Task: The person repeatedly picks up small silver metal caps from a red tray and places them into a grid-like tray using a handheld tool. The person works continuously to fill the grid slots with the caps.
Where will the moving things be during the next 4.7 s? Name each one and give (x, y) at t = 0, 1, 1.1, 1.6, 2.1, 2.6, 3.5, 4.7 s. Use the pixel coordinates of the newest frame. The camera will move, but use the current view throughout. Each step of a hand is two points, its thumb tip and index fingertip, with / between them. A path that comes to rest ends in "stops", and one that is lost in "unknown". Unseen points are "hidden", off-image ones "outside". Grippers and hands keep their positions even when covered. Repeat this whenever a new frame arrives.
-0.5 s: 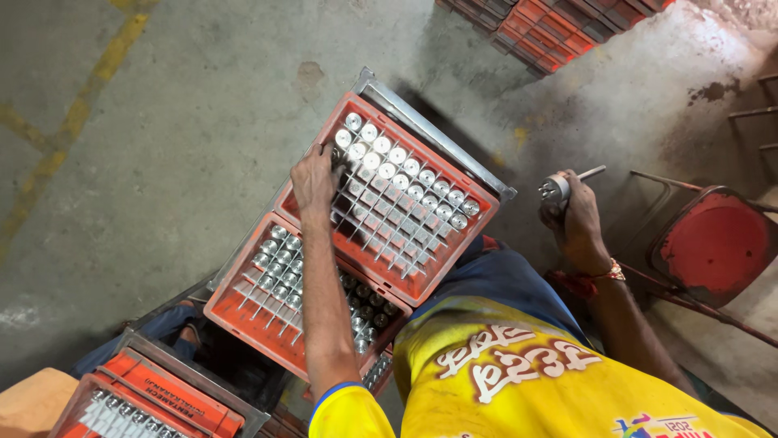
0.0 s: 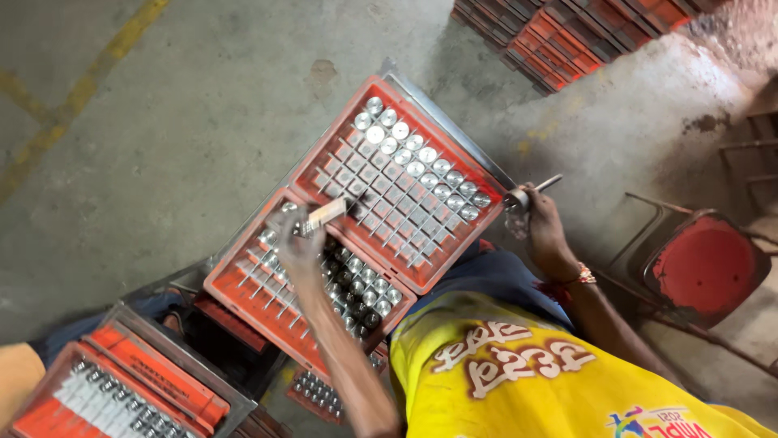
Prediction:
metal gauge tool with rod handle: (519, 201) (363, 338) (370, 333) (388, 318) (491, 253) (590, 191) (548, 200) (374, 330)
silver metal cylindrical cap: (325, 214) hidden hidden hidden (260, 290) (248, 272) hidden hidden
left hand: (332, 218)/(318, 209) (411, 328)/(392, 305) (415, 329)/(398, 305) (427, 319)/(422, 312) (272, 284)/(255, 290) (244, 264)/(230, 277) (464, 228)/(467, 210) (401, 313)/(392, 310)
right hand: (526, 184)/(514, 197) (355, 342)/(368, 330) (361, 338)/(375, 325) (387, 315)/(394, 313) (694, 113)/(656, 129) (624, 171)/(583, 196) (564, 181)/(550, 189) (365, 328)/(378, 332)

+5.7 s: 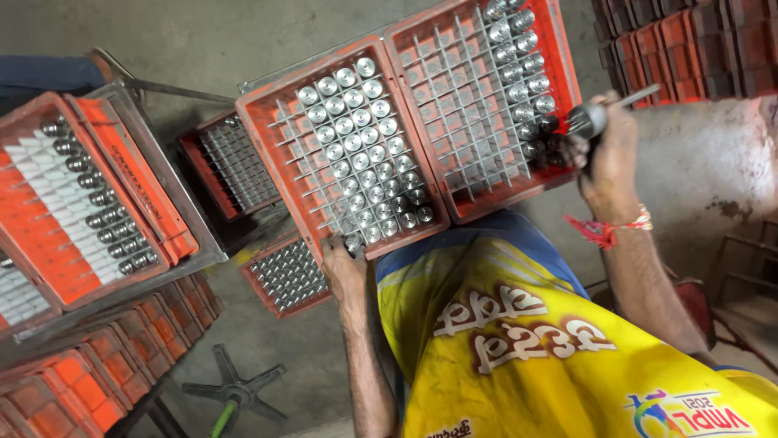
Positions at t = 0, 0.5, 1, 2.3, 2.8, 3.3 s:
metal gauge tool with rod handle: (587, 120) (639, 161) (627, 159) (604, 112) (581, 165) (583, 198)
silver metal cylindrical cap: (526, 131) (526, 131) (528, 152) (378, 234) (371, 214) hidden
left hand: (357, 247)/(340, 237) (513, 179)/(517, 145) (521, 158)/(526, 147) (395, 232)/(375, 223) (382, 211)/(374, 199) (517, 151)/(519, 131)
right hand: (612, 97)/(593, 111) (657, 148)/(644, 152) (647, 146)/(628, 153) (633, 102)/(597, 108) (601, 149)/(585, 159) (602, 185)/(585, 184)

